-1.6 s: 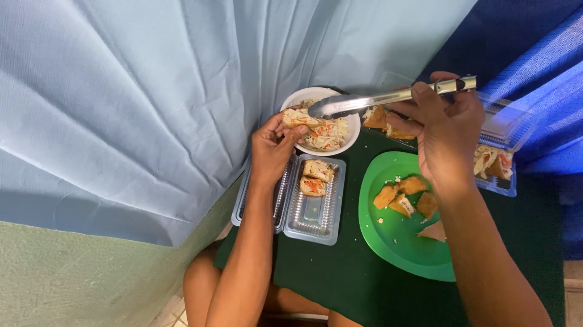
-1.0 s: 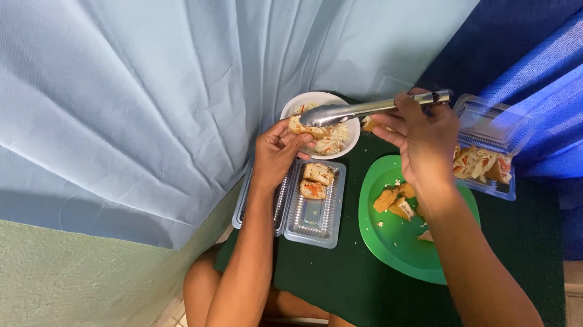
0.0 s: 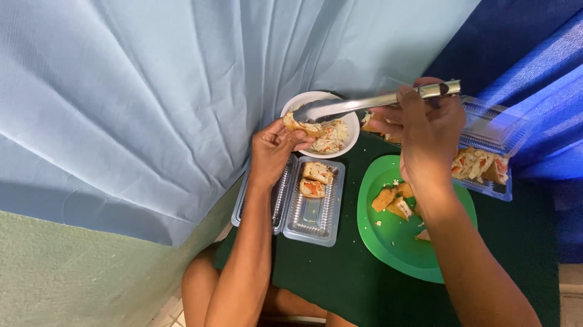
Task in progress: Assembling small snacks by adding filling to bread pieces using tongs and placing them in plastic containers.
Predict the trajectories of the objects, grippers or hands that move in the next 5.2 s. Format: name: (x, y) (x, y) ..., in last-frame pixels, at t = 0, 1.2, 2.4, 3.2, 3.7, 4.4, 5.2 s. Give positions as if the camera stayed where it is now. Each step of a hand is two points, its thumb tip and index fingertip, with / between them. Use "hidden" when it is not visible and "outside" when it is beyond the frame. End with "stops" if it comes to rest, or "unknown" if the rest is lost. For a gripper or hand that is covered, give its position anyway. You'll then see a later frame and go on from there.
metal tongs: (375, 101) (398, 113) (352, 154) stops
fried triangle stuffed with vegetables: (302, 125) (301, 119) (299, 148) (289, 183) (301, 197) (300, 190) (303, 208)
left hand: (301, 133)/(299, 118) (303, 131)/(298, 115) (304, 158)/(290, 136) (295, 193)/(281, 171) (305, 208)/(293, 189) (301, 202)/(293, 180) (305, 219)/(297, 197)
right hand: (412, 91)/(418, 87) (428, 114)/(443, 109) (352, 171)/(372, 143) (328, 231)/(329, 232) (318, 234)/(318, 234) (322, 236)/(323, 236) (348, 224)/(344, 226)

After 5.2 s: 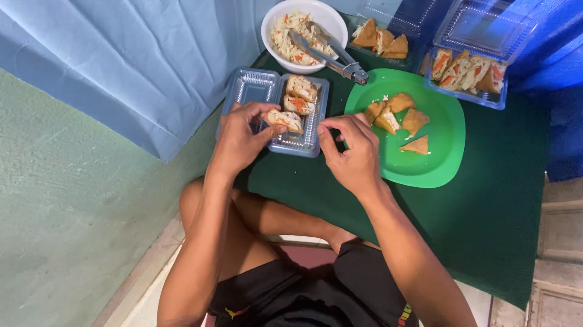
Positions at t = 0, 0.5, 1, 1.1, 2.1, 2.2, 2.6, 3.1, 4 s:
right hand: (323, 123)/(319, 125) (322, 124)/(320, 127) (321, 124)/(319, 128) (321, 124)/(319, 128) (305, 129)/(309, 117) (306, 130)/(310, 116) (307, 128)/(307, 120) (305, 128)/(304, 115) (300, 128)/(302, 109)

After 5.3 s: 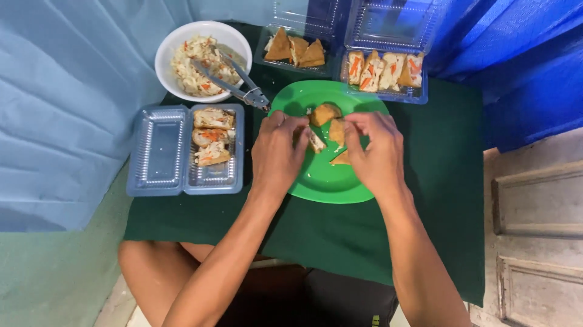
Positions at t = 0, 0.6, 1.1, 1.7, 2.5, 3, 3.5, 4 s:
fried triangle with white cut edge: (314, 140) (318, 135) (346, 119) (329, 129) (318, 154) stops
plump golden fried triangle: (325, 114) (325, 114) (325, 114) (325, 114) (333, 100) (347, 118) (329, 127) (321, 126)
left hand: (308, 133)/(306, 126) (311, 141)/(323, 113) (297, 135)/(300, 116) (287, 122)/(293, 92) (297, 123)/(305, 102) (301, 125)/(310, 109) (334, 128)/(327, 103) (313, 127)/(319, 106)
right hand: (348, 126)/(346, 120) (329, 135)/(326, 123) (356, 123)/(355, 112) (342, 131)/(341, 122) (334, 109)/(334, 92) (354, 112)/(346, 107) (332, 123)/(329, 108) (336, 118)/(333, 107)

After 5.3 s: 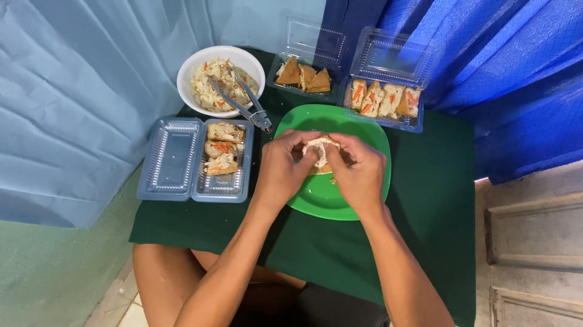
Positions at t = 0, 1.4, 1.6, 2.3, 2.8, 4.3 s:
left hand: (314, 152)/(320, 137) (314, 146)/(320, 134) (322, 153)/(325, 133) (316, 148)/(316, 137) (313, 146)/(319, 135) (306, 145)/(309, 138)
right hand: (327, 148)/(328, 137) (319, 151)/(325, 133) (325, 156)/(326, 144) (328, 148)/(331, 138) (329, 148)/(328, 138) (313, 147)/(318, 131)

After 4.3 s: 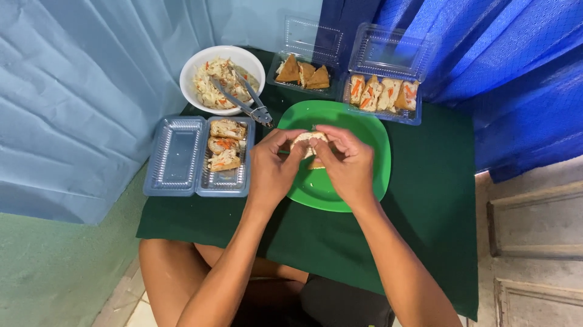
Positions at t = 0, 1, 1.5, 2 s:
left hand: (304, 141)/(307, 134) (301, 146)/(298, 131) (297, 146)/(294, 132) (291, 151)/(291, 133)
right hand: (312, 143)/(316, 128) (314, 144)/(323, 126) (302, 153)/(313, 132) (310, 149)/(311, 135)

